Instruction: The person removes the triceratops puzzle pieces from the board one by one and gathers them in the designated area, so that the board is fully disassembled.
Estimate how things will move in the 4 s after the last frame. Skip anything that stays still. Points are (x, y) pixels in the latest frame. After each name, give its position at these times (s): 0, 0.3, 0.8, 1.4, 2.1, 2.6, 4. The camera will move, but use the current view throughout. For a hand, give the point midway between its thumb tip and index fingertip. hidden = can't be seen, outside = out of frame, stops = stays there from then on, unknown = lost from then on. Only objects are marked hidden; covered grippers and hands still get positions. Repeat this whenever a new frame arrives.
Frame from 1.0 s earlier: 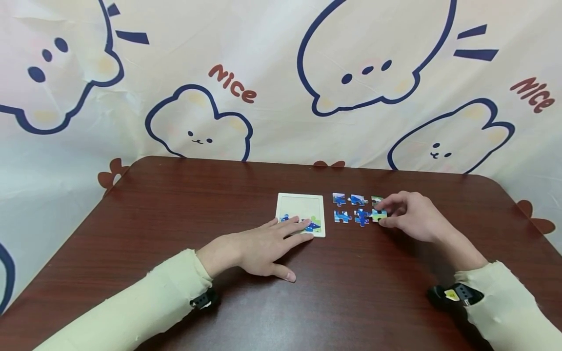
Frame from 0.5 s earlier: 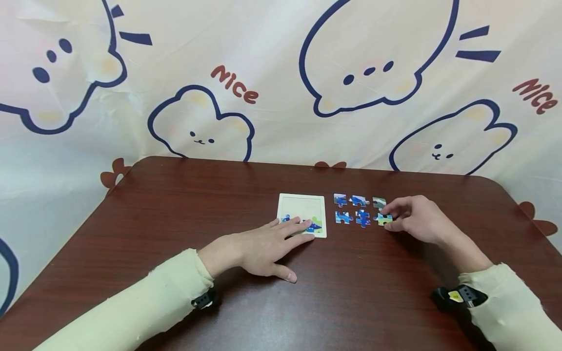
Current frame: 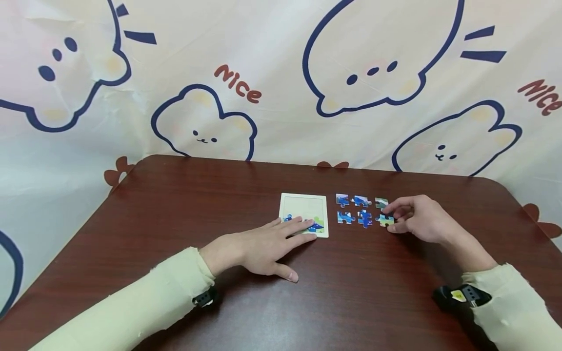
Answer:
right hand: (380, 219) (372, 210) (336, 203) (299, 212) (285, 222) stops

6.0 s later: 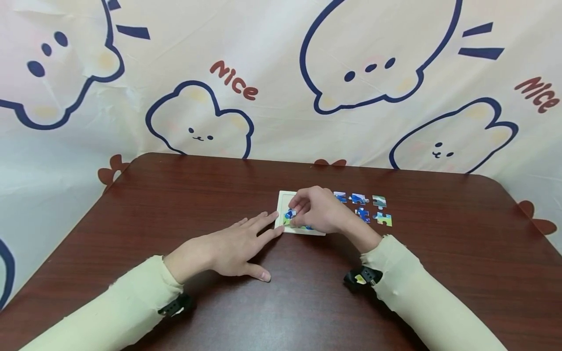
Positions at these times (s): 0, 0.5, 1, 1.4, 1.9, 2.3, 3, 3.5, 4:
green and blue puzzle corner piece: (289, 216) (292, 216) (296, 217) (311, 210) (331, 219) (343, 229) (346, 237) stops
right hand: (284, 217) (288, 214) (292, 216) (305, 209) (324, 219) (337, 229) (333, 228) (304, 222) (299, 224)

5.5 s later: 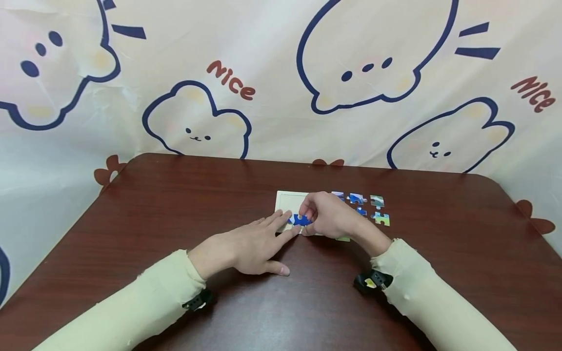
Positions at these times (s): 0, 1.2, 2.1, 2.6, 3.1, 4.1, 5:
dark blue puzzle edge piece: (300, 220) (300, 220) (299, 220) (300, 216) (301, 218) (315, 211) (356, 222)
right hand: (297, 226) (296, 225) (298, 218) (298, 213) (298, 213) (313, 211) (354, 223)

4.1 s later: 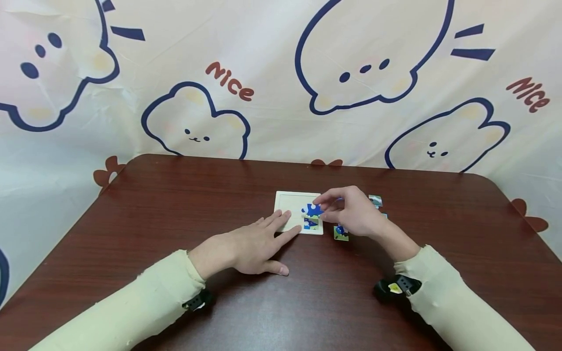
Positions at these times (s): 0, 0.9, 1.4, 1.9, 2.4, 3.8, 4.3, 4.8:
dark blue puzzle edge piece: (313, 211) (354, 221) (363, 231) (361, 233) hidden hidden hidden hidden
right hand: (312, 211) (352, 222) (361, 232) (354, 228) (312, 219) (305, 225) stops

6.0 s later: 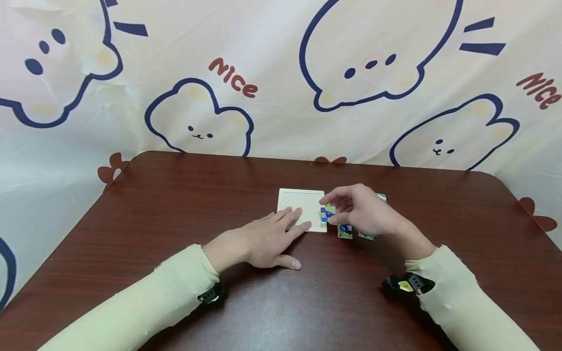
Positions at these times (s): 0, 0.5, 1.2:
blue and lime puzzle corner piece: (328, 213) (341, 213) hidden
right hand: (319, 212) (333, 213) unknown

